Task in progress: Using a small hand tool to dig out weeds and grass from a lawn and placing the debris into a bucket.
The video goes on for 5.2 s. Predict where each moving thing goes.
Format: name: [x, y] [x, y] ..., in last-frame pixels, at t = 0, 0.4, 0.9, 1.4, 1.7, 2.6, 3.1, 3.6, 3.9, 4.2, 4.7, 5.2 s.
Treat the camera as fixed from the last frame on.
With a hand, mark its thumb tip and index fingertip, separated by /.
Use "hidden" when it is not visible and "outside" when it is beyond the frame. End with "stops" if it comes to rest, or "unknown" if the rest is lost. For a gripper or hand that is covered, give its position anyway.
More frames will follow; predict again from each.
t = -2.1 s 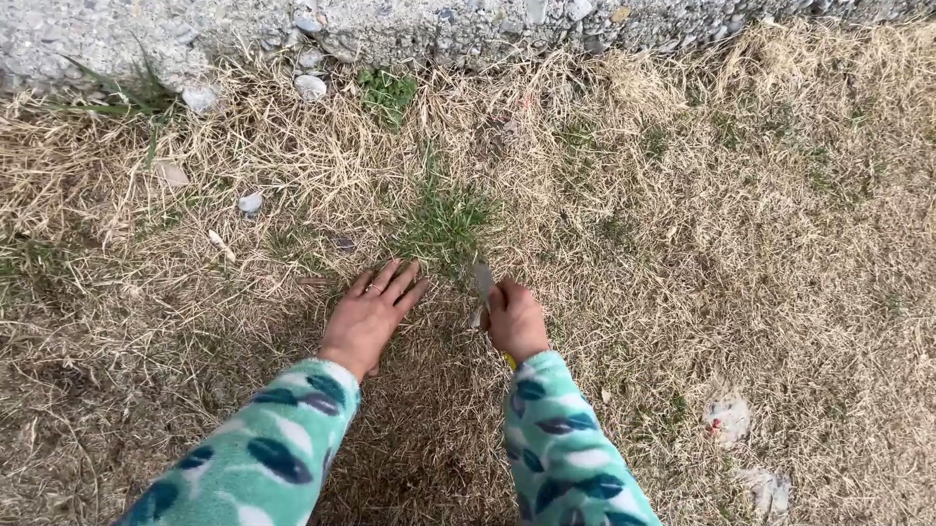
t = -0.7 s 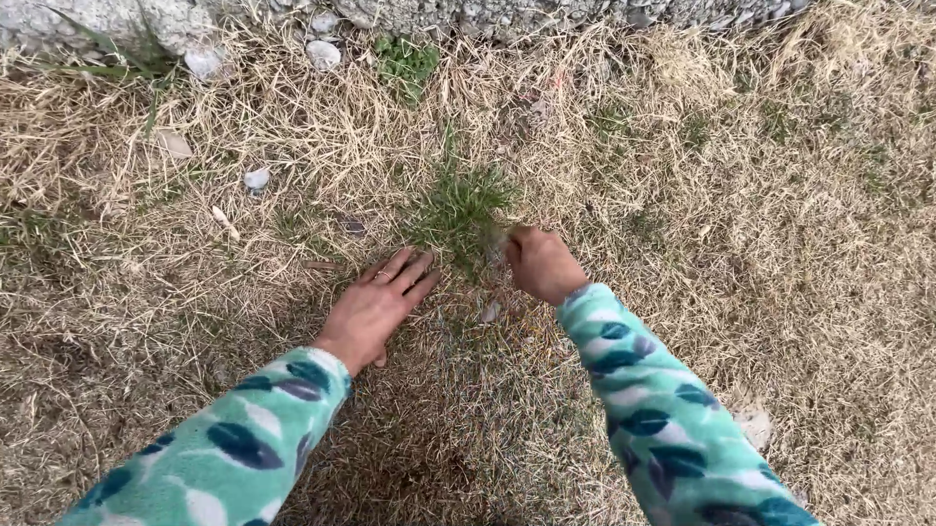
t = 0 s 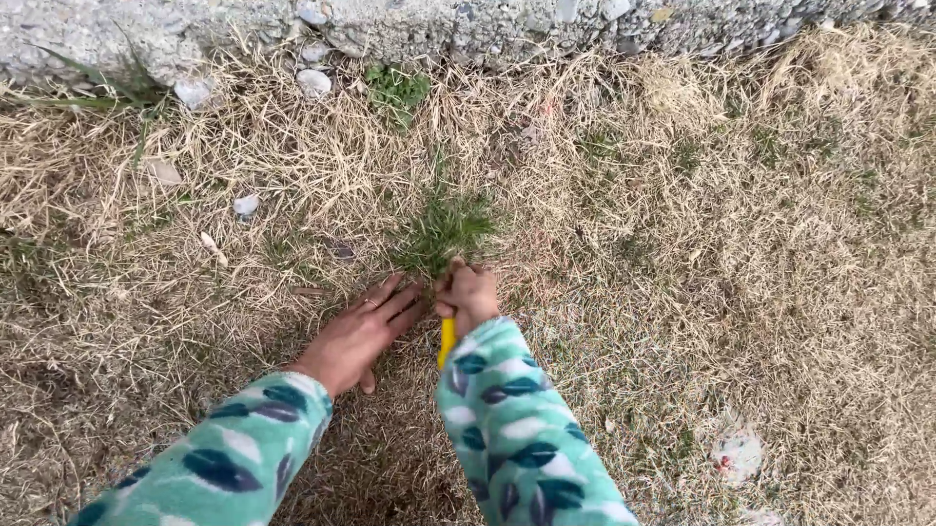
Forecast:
yellow-handled knife: [449, 310] [507, 283] [493, 266] [415, 296] [519, 338] [413, 265] [492, 308] [487, 301] [484, 296] [483, 295] [515, 317] [461, 298]
large green grass clump: [446, 231] [446, 231] [446, 231] [446, 231] [446, 231] [446, 231] [446, 231] [452, 205] [456, 224] [456, 236] [449, 224] [449, 224]
left hand: [367, 400]/[415, 310] [369, 394]/[427, 302] [374, 398]/[421, 304] [361, 386]/[405, 305] [369, 397]/[424, 306] [370, 343]/[423, 310] [361, 386]/[423, 301] [458, 243]/[435, 246] [437, 253]/[437, 245] [421, 283]/[426, 260] [384, 298]/[409, 258] [409, 288]/[412, 275]
right hand: [440, 278]/[438, 281] [497, 281]/[500, 301] [475, 272]/[486, 287] [436, 255]/[421, 253] [499, 282]/[492, 306] [443, 230]/[432, 224] [482, 320]/[492, 316] [486, 312]/[489, 312] [486, 314]/[489, 313] [480, 311]/[486, 313] [507, 298]/[508, 288] [455, 247]/[451, 249]

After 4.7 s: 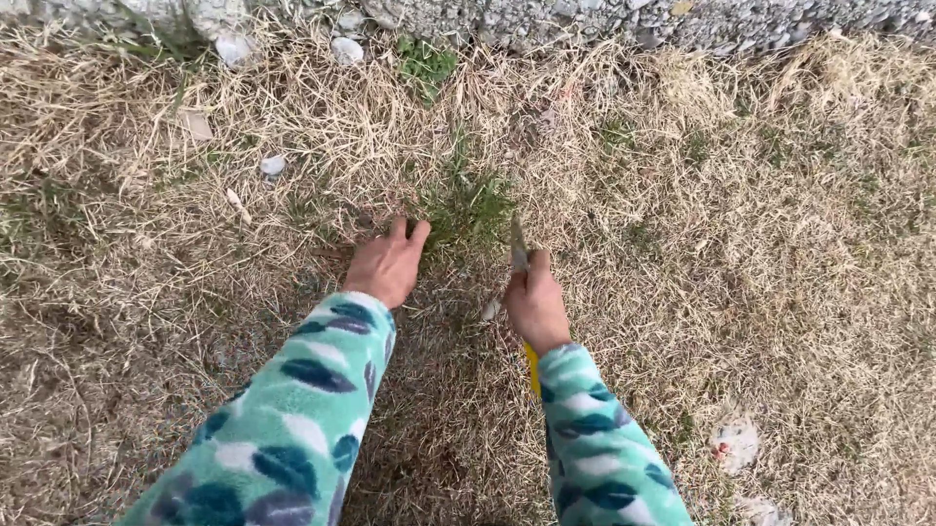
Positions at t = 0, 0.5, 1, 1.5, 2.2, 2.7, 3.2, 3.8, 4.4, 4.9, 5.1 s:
yellow-handled knife: [524, 295] [471, 276] [495, 290] [493, 285] [495, 275] [357, 339] [169, 464] outside outside outside outside
large green grass clump: [464, 210] [464, 210] [472, 200] [477, 209] [317, 232] [65, 321] outside outside outside outside outside
left hand: [397, 271]/[422, 234] [420, 265]/[423, 252] [481, 223]/[448, 195] [464, 229]/[462, 209] [314, 258]/[303, 263] [61, 338]/[93, 325] outside outside outside outside outside
right hand: [517, 275]/[518, 268] [468, 225]/[464, 226] [492, 307]/[499, 313] [494, 306]/[500, 302] [484, 299]/[493, 292] [327, 324]/[343, 345] unknown

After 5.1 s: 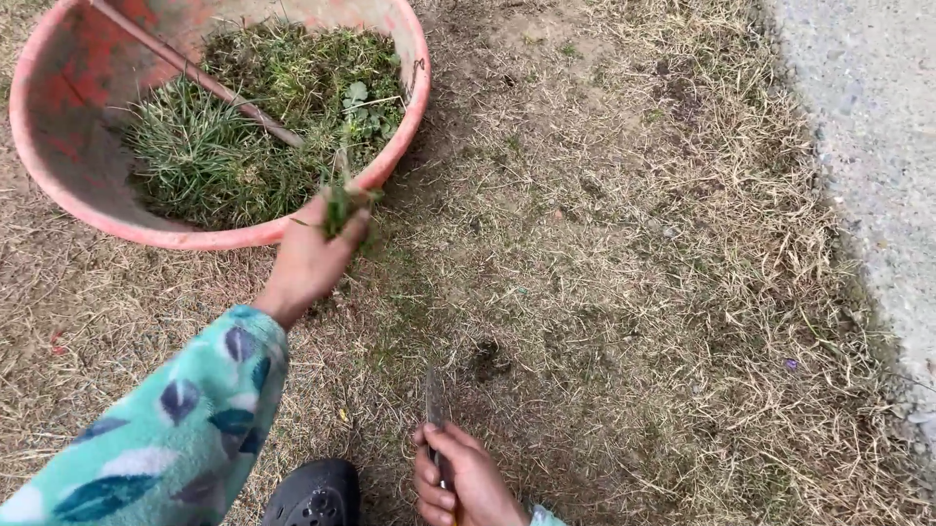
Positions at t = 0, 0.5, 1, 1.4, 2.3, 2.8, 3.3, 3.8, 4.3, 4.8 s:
yellow-handled knife: [439, 443] [454, 451] [491, 436] [462, 351] [441, 344] [477, 392] [491, 434] [474, 377] [456, 367] [460, 356]
left hand: [362, 222]/[364, 220] [403, 339]/[414, 288] [405, 341]/[412, 305] [402, 347]/[413, 307] [392, 346]/[404, 300] [405, 334]/[410, 301] [413, 320]/[401, 328] [406, 323]/[415, 329] [410, 323]/[409, 329] [419, 331]/[414, 304]
right hand: [428, 431]/[418, 439] [440, 432]/[432, 442] [475, 445]/[458, 434] [465, 371]/[463, 374] [439, 349]/[442, 366] [452, 363]/[451, 384] [471, 409]/[469, 431] [463, 382]/[464, 380] [465, 384]/[460, 363] [469, 371]/[468, 358]

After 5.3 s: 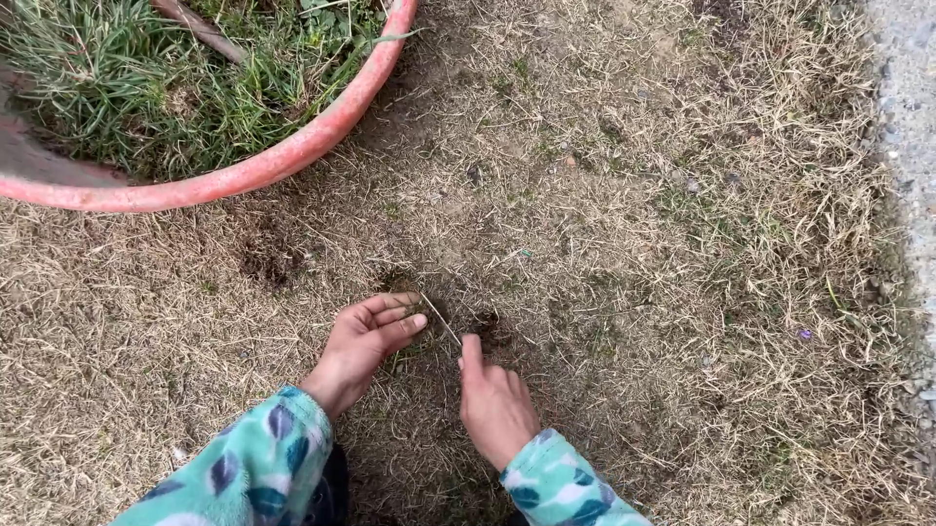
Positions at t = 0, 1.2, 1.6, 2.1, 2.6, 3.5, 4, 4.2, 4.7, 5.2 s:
yellow-handled knife: [458, 342] [446, 348] [477, 330] [494, 320] [519, 306] [496, 305] [529, 327] [580, 355] [651, 421] [652, 447]
small weed tuft with soil: [408, 310] [415, 329] [412, 309] [468, 166] [496, 226] [340, 122] hidden hidden hidden hidden
left hand: [418, 325]/[417, 300] [413, 328]/[418, 307] [414, 318]/[412, 293] [464, 180]/[477, 149] [491, 202]/[496, 232] [356, 102]/[346, 101] [480, 159]/[491, 55] [612, 204]/[693, 167] [664, 326]/[730, 326] [654, 285]/[717, 295]
right hand: [473, 381]/[464, 341] [460, 367]/[454, 350] [477, 359]/[476, 338] [496, 341]/[496, 321] [512, 322]/[511, 310] [496, 319]/[489, 306] [522, 339]/[524, 318] [573, 364]/[576, 344] [638, 438]/[653, 412] [645, 460]/[657, 428]

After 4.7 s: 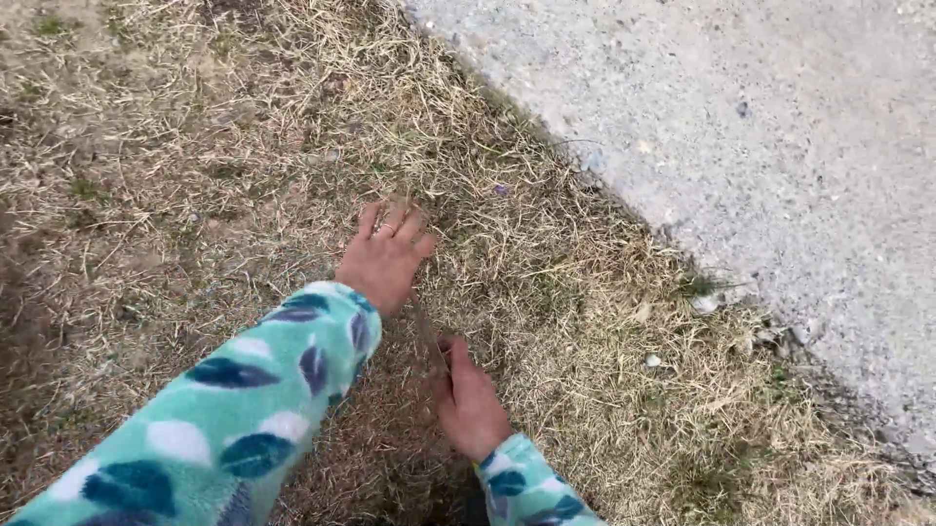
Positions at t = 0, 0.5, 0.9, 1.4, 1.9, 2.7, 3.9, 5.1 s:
yellow-handled knife: [437, 358] [465, 368] [465, 359] [437, 348] [425, 307] hidden [458, 317] [408, 348]
left hand: [388, 284]/[434, 239] [367, 256]/[419, 219] [376, 275]/[408, 233] [307, 283]/[345, 238] [276, 261]/[307, 237] [271, 245]/[304, 209] [336, 260]/[348, 252] [245, 265]/[247, 271]
right hand: [437, 380]/[436, 349] [466, 382]/[459, 351] [474, 369]/[465, 348] [443, 367]/[440, 355] [447, 325]/[451, 327] [443, 321]/[445, 316] [447, 305]/[443, 320] [399, 326]/[389, 345]

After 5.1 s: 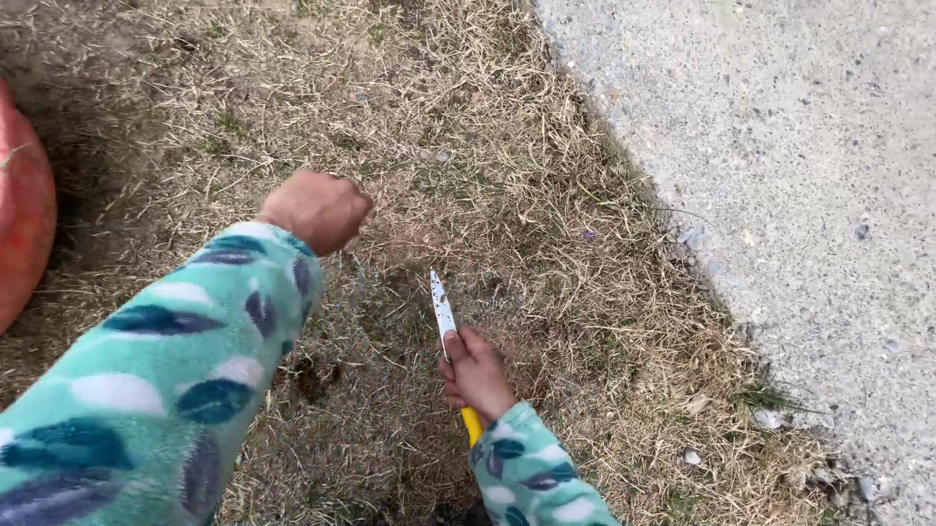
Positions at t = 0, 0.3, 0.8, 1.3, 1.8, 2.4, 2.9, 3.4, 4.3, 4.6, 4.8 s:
yellow-handled knife: [456, 355] [394, 376] [388, 379] [434, 388] [441, 409] [454, 350] [434, 320] [427, 322] [443, 342] stops
left hand: [337, 227]/[335, 233] [131, 187]/[140, 164] [41, 204]/[50, 140] [268, 238]/[305, 226] [399, 298]/[400, 275] [365, 276]/[357, 266] [355, 273]/[350, 272] [343, 274]/[350, 278] [379, 290]/[372, 275] [389, 276]/[381, 280] [380, 265]/[370, 266]
right hand: [454, 331]/[439, 346] [385, 360]/[377, 367] [377, 362]/[367, 376] [410, 374]/[425, 343] [432, 395]/[426, 365] [450, 360]/[449, 309] [436, 325]/[424, 289] [429, 338]/[416, 303] [452, 356]/[432, 320] stops

